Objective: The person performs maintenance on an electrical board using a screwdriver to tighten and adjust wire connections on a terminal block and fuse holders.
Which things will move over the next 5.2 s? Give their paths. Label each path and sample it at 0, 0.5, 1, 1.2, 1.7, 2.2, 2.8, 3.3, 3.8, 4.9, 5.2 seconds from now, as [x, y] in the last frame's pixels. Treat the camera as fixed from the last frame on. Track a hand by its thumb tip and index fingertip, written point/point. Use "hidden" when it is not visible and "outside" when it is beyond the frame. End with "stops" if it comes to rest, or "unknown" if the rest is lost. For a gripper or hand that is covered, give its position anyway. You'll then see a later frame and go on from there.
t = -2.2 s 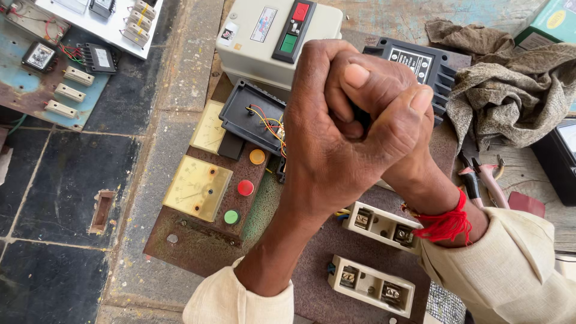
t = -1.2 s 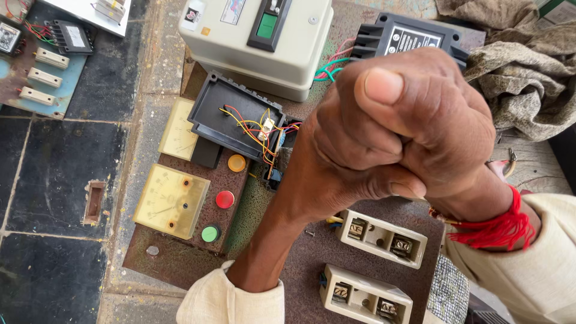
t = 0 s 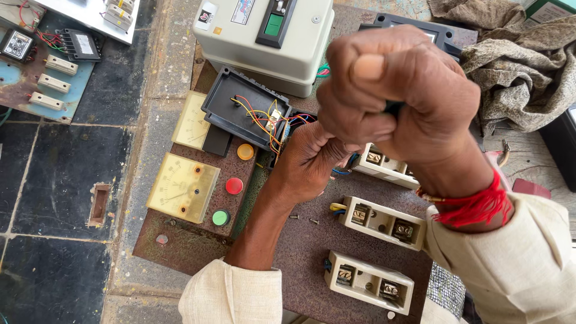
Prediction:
green-handled screwdriver with yellow shaft: [383, 112] [364, 120] [361, 134] [358, 138] [357, 144] [356, 140] [369, 124] [363, 120] [377, 122] [380, 100] [363, 105]
left hand: [352, 145]/[366, 139] [348, 141]/[364, 133] [343, 155]/[341, 143] [317, 158]/[327, 151] [310, 163]/[320, 150] [312, 157]/[330, 146] [317, 158]/[326, 148] [321, 160]/[326, 151] [317, 158]/[331, 147] [326, 148]/[337, 131] [333, 144]/[339, 127]
right hand: [377, 63]/[396, 110] [369, 47]/[361, 99] [400, 52]/[368, 107] [389, 55]/[366, 108] [364, 74]/[375, 134] [343, 90]/[377, 134] [413, 45]/[387, 107] [381, 41]/[369, 108] [422, 49]/[386, 107] [423, 21]/[391, 74] [392, 35]/[356, 82]

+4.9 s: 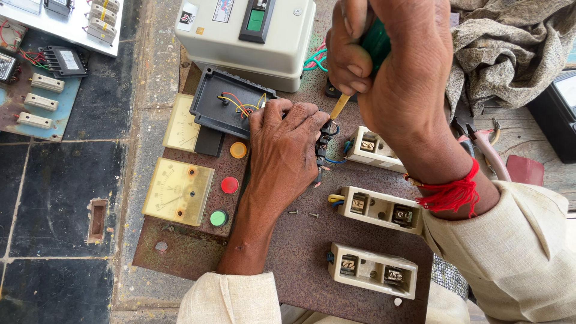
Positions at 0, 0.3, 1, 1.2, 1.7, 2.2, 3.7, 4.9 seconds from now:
green-handled screwdriver with yellow shaft: [360, 72] [342, 78] [331, 58] [337, 57] [347, 57] [334, 66] [332, 92] [353, 104]
left hand: [316, 134]/[325, 116] [322, 130]/[326, 111] [345, 94]/[343, 81] [348, 97]/[347, 80] [347, 98]/[349, 90] [351, 99]/[343, 80] [333, 133]/[323, 130] [335, 142]/[329, 125]
right hand: outside/[368, 44] outside/[334, 57] outside/[334, 56] outside/[349, 57] outside/[325, 47] outside/[311, 15] [329, 94]/[317, 34] [387, 37]/[366, 99]

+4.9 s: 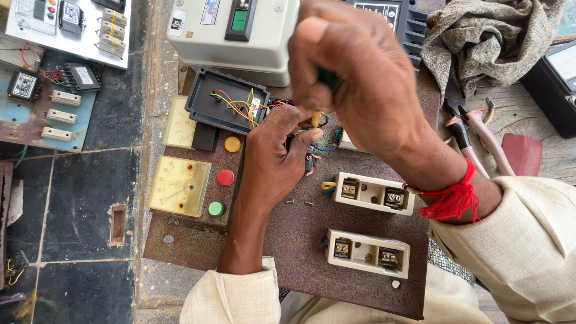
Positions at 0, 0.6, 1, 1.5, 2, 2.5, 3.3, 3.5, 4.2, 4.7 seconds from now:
green-handled screwdriver with yellow shaft: [324, 90] [419, 91] [428, 95] [419, 99] [439, 105] [403, 185] [394, 237] [395, 239] [403, 229] [386, 182]
left hand: [320, 131]/[312, 114] [322, 152]/[312, 126] [323, 150]/[306, 126] [325, 150]/[308, 127] [322, 151]/[307, 129] [381, 196]/[388, 165] [399, 247]/[390, 234] [401, 254]/[392, 239] [384, 225]/[373, 220] [318, 157]/[308, 128]
right hand: [327, 21]/[326, 84] [550, 23]/[461, 75] [544, 49]/[469, 87] [516, 58]/[452, 94] [538, 64]/[488, 100] [468, 144]/[454, 166] [404, 255]/[403, 231] [408, 260]/[402, 228] [411, 250]/[417, 223] [398, 204]/[386, 167]

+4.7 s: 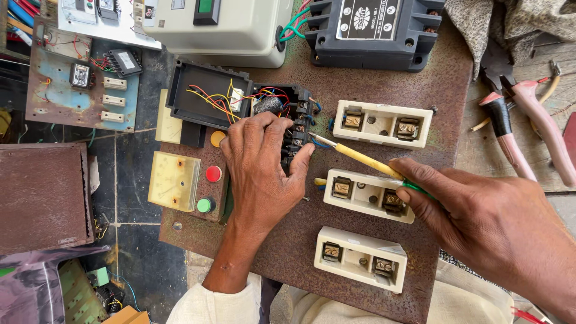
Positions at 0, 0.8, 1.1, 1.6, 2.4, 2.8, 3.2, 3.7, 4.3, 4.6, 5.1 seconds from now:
green-handled screwdriver with yellow shaft: [394, 175] [384, 170] [393, 172] [387, 172] [388, 169] [386, 172] [388, 166] [390, 159] [397, 155] [406, 149] [411, 147]
left hand: [309, 151]/[289, 120] [312, 150]/[288, 120] [308, 153]/[290, 122] [308, 150]/[292, 125] [306, 146]/[293, 125] [304, 145]/[293, 126] [305, 145]/[292, 127] [307, 143]/[292, 119] [295, 156]/[284, 120] [290, 154]/[277, 117] [283, 142]/[278, 120]
right hand: [406, 202]/[397, 155] [391, 194]/[385, 155] [396, 188]/[392, 162] [389, 189]/[384, 159] [394, 196]/[392, 158] [391, 194]/[391, 159] [396, 190]/[390, 155] [393, 178]/[389, 145] [414, 175]/[429, 153] [419, 171]/[434, 145] [426, 172]/[440, 140]

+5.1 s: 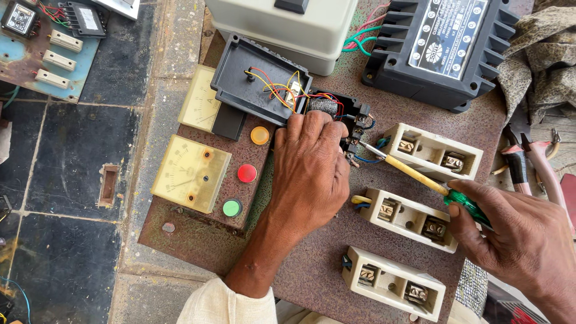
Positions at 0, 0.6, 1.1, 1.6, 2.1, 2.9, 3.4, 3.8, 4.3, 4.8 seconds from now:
green-handled screwdriver with yellow shaft: [434, 185] [434, 184] [441, 186] [451, 182] [443, 173] [471, 144] [458, 155] [450, 145] [401, 109] [395, 122]
black plastic relay cover: [261, 80] [262, 85] [265, 83] [265, 83] [265, 83] [267, 77] stops
left hand: [340, 155]/[345, 132] [342, 146]/[346, 141] [335, 149]/[343, 142] [335, 140]/[345, 123] [335, 139]/[347, 127] [323, 129]/[341, 108] [325, 128]/[343, 107] [328, 127]/[344, 110] [345, 154]/[349, 141] [357, 149]/[336, 146]
right hand: [447, 210]/[460, 184] [448, 209]/[461, 184] [459, 208]/[471, 184] [469, 207]/[479, 181] [461, 184]/[465, 165] [494, 144]/[502, 119] [474, 157]/[480, 145] [461, 131]/[482, 113] [397, 93]/[425, 40] [395, 128]/[396, 87]

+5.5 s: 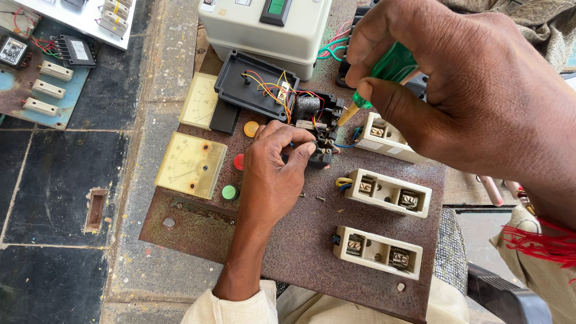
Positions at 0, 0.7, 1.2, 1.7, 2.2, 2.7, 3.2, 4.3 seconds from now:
green-handled screwdriver with yellow shaft: [369, 93] [369, 94] [374, 92] [390, 83] [429, 150] [417, 160] [412, 167] [413, 169]
left hand: [311, 147]/[310, 141] [323, 167]/[323, 162] [312, 146]/[319, 132] [312, 144]/[318, 134] [315, 146]/[322, 132] [317, 152]/[322, 143] stops
right hand: [365, 93]/[363, 58] [371, 94]/[365, 61] [371, 91]/[370, 61] [397, 64]/[402, 64] [349, 158]/[347, 142] [344, 157]/[355, 153] [348, 167]/[356, 164] [350, 167]/[358, 164]

